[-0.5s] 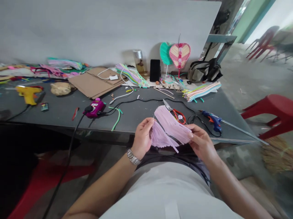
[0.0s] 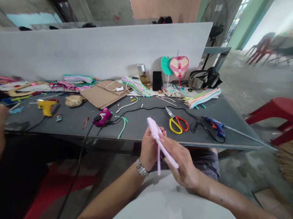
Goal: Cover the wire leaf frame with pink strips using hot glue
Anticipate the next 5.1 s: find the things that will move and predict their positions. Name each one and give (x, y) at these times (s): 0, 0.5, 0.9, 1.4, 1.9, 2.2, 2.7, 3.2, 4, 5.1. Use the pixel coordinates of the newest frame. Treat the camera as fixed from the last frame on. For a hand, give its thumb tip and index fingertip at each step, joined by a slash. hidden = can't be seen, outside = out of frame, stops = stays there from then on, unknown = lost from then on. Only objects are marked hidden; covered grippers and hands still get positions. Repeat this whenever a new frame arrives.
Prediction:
pink pipe-cleaner leaf on wire frame: (158, 139) (157, 148) (162, 148) (171, 141) (172, 146) (171, 148) (171, 150) (172, 150) (173, 152) (171, 149)
right hand: (168, 160)/(160, 141) (163, 165)/(153, 149) (166, 162)/(159, 152) (180, 146)/(178, 145) (180, 140)/(174, 145) (182, 143)/(176, 146) (177, 146)/(176, 147) (177, 148)/(176, 148) (178, 149)/(177, 146) (216, 132)/(215, 133)

